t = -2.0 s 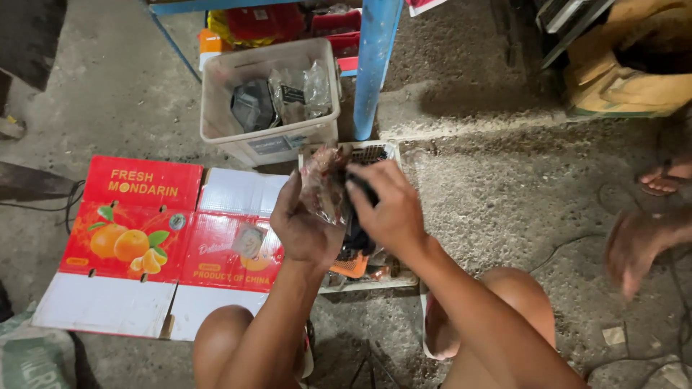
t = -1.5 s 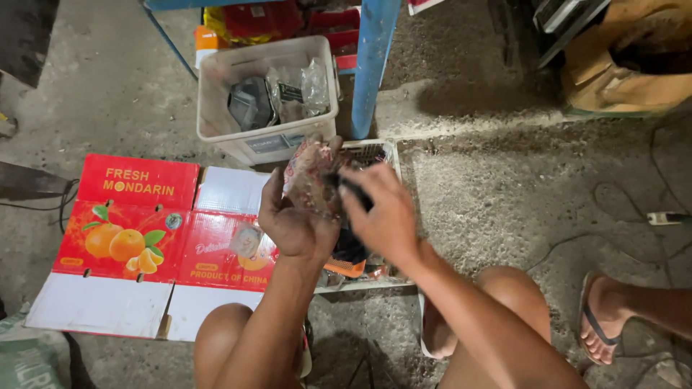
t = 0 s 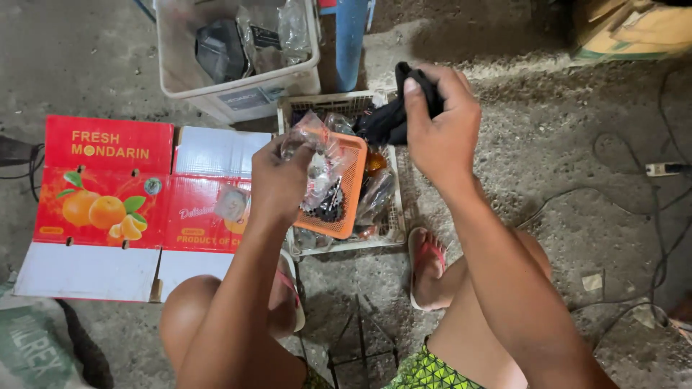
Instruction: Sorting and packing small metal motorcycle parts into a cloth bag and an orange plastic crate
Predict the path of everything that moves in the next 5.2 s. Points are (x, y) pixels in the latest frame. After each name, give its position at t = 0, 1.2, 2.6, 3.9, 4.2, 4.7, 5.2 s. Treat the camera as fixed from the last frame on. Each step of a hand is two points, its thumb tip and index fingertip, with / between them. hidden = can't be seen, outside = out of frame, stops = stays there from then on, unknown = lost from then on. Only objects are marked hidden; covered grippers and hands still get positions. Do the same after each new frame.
black cloth: (402, 108) (310, 199) (326, 198) (364, 168) (380, 150) (384, 145) (374, 189)
metal part in clear plastic bag: (319, 162) (314, 198) stops
translucent white packet: (232, 203) (230, 202) (291, 152) (329, 100) (349, 91) (395, 44) (328, 145)
brown paper wrapper: hidden hidden (292, 148) (319, 129) (327, 123) (290, 125) (263, 124)
left hand: (308, 148)/(312, 145) (240, 222)/(229, 208) (282, 171)/(289, 135) (298, 110)/(315, 119) (329, 130)/(327, 118) (288, 143)/(288, 129) (256, 123)/(248, 101)
right hand: (412, 88)/(415, 74) (315, 227)/(318, 190) (307, 162)/(316, 170) (365, 103)/(365, 101) (387, 87)/(386, 85) (435, 60)/(442, 60) (347, 139)/(345, 133)

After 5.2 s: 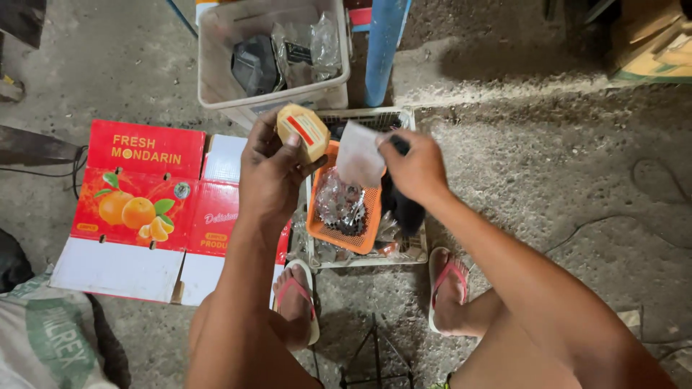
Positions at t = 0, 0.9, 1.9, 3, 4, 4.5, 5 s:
black cloth: (403, 200) (355, 196) (344, 177) (353, 179) (350, 177) (357, 189) (372, 161)
brown paper wrapper: (303, 132) (318, 151) (339, 128) (362, 128) (350, 128) (343, 126) (364, 111)
small metal sprocket: hidden (310, 165) hidden hidden hidden hidden (340, 156)
left hand: (296, 130)/(290, 110) (282, 129)/(332, 93) (316, 127)/(334, 106) (302, 125)/(344, 109) (295, 128)/(340, 118) (322, 131)/(337, 130) (311, 123)/(345, 119)
right hand: (380, 150)/(377, 144) (330, 195)/(325, 182) (336, 189)/(335, 148) (349, 169)/(345, 137) (351, 170)/(346, 144) (355, 169)/(351, 140) (355, 159)/(361, 127)

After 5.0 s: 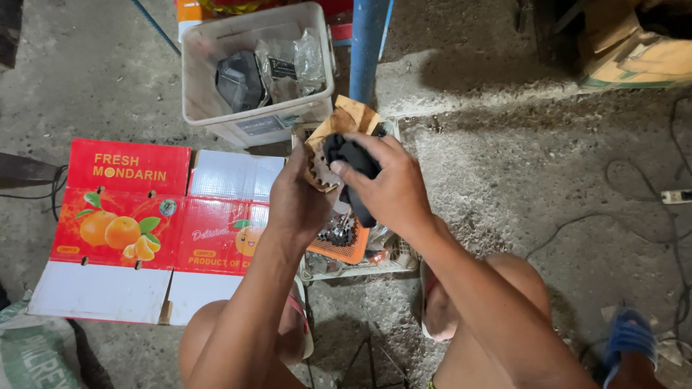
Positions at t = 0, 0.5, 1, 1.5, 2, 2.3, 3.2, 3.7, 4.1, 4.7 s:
black cloth: (355, 171) (355, 185) (375, 168) (381, 164) (375, 172) (370, 169) (370, 185) (367, 175) (356, 182) (352, 174)
brown paper wrapper: (344, 123) (341, 125) (333, 148) (343, 190) (348, 196) (351, 202) hidden hidden hidden hidden
small metal sprocket: (323, 168) (326, 167) (362, 138) (360, 135) (350, 145) (337, 133) (344, 152) (347, 156) (328, 143) (331, 148)
left hand: (293, 137)/(327, 131) (294, 137)/(326, 132) (322, 153)/(320, 142) (330, 160)/(322, 158) (342, 145)/(344, 131) (324, 140)/(326, 128) (331, 146)/(350, 145) (331, 143)/(354, 157) (301, 129)/(341, 107) (304, 134)/(337, 124)
right hand: (338, 170)/(342, 138) (338, 167)/(349, 146) (372, 140)/(378, 128) (376, 134)/(382, 129) (391, 120)/(382, 123) (360, 157)/(364, 142) (354, 157)/(359, 140) (359, 144)/(364, 149) (342, 152)/(350, 152) (337, 144)/(369, 119)

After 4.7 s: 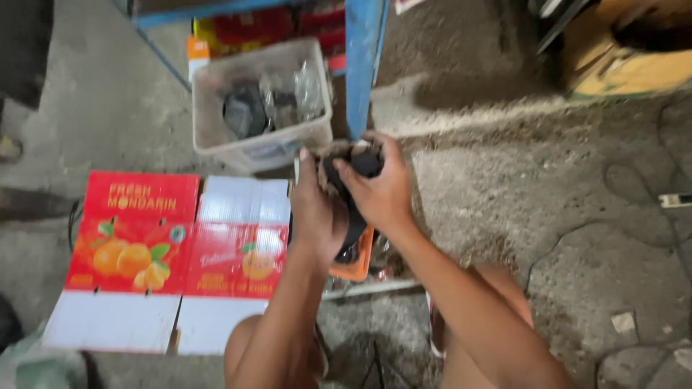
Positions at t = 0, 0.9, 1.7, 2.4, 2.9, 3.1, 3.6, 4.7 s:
black cloth: (351, 189) (356, 195) (351, 216) (345, 211) (347, 192) (338, 202) stops
small metal sprocket: (331, 165) (336, 161) (323, 174) (327, 166) (323, 171) (319, 161) (308, 171) (308, 173)
left hand: (306, 153)/(336, 144) (317, 135)/(337, 141) (297, 153)/(325, 149) (307, 145)/(330, 140) (305, 151)/(330, 146) (293, 147)/(314, 143) (280, 152)/(305, 146) (278, 150)/(300, 150)
right hand: (336, 162)/(365, 138) (353, 154)/(366, 144) (328, 181)/(325, 158) (312, 185)/(335, 159) (333, 161)/(356, 137) (309, 179)/(334, 151) (321, 173)/(332, 149) (312, 190)/(332, 152)

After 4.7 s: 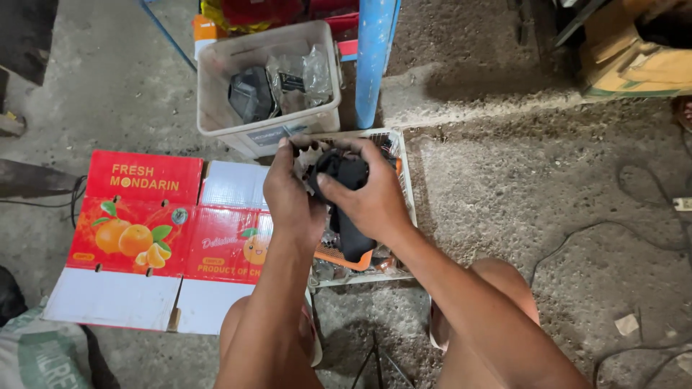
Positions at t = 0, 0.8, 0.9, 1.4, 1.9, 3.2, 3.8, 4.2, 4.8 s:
black cloth: (346, 197) (347, 218) (343, 216) (343, 214) (346, 182) (348, 191) (364, 182) (347, 187) (351, 187)
small metal sprocket: (313, 165) (303, 186) (301, 187) (314, 175) (326, 158) (308, 161) (327, 170) stops
left hand: (282, 141)/(305, 141) (266, 138)/(310, 125) (262, 138)/(311, 113) (277, 137)/(322, 124) (299, 137)/(333, 123) (275, 141)/(308, 125) (294, 139)/(337, 125) (288, 143)/(344, 131) (288, 141)/(350, 139)
right hand: (316, 183)/(337, 144) (315, 190)/(327, 155) (314, 186)/(319, 164) (318, 176)/(328, 160) (316, 174)/(364, 136) (319, 179)/(339, 157) (340, 145)/(374, 129) (321, 169)/(356, 139) (332, 153)/(362, 130)

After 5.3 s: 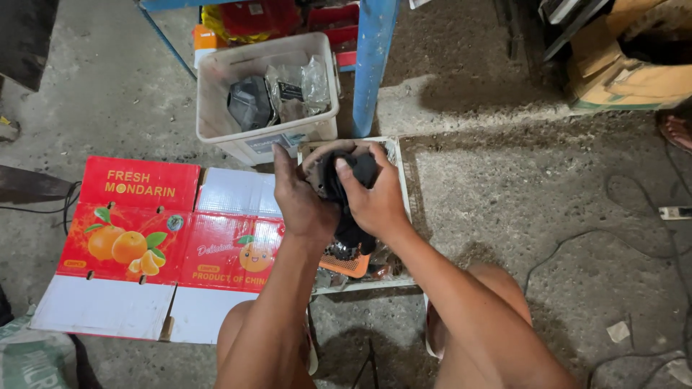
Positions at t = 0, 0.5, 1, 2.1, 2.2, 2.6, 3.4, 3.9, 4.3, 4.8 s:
black cloth: (348, 194) (352, 193) (351, 192) (350, 195) (346, 200) (349, 209) (345, 214) (371, 179) (367, 189) (381, 189)
small metal sprocket: (322, 173) (333, 171) (328, 174) (330, 172) (328, 170) (323, 170) (307, 167) (344, 144) (345, 142) (348, 158)
left hand: (270, 144)/(341, 138) (290, 151)/(350, 143) (291, 145)/(355, 137) (294, 148)/(343, 142) (280, 146)/(347, 134) (297, 144)/(335, 137) (273, 142)/(302, 128) (340, 152)/(344, 149) (337, 146)/(342, 146) (342, 163)/(341, 162)
right hand: (339, 161)/(344, 161) (338, 158)/(348, 162) (344, 158)/(355, 157) (326, 173)/(344, 163) (316, 181)/(341, 157) (320, 192)/(339, 160) (326, 196)/(330, 190) (373, 144)/(372, 154) (363, 152)/(366, 158) (372, 155)/(378, 159)

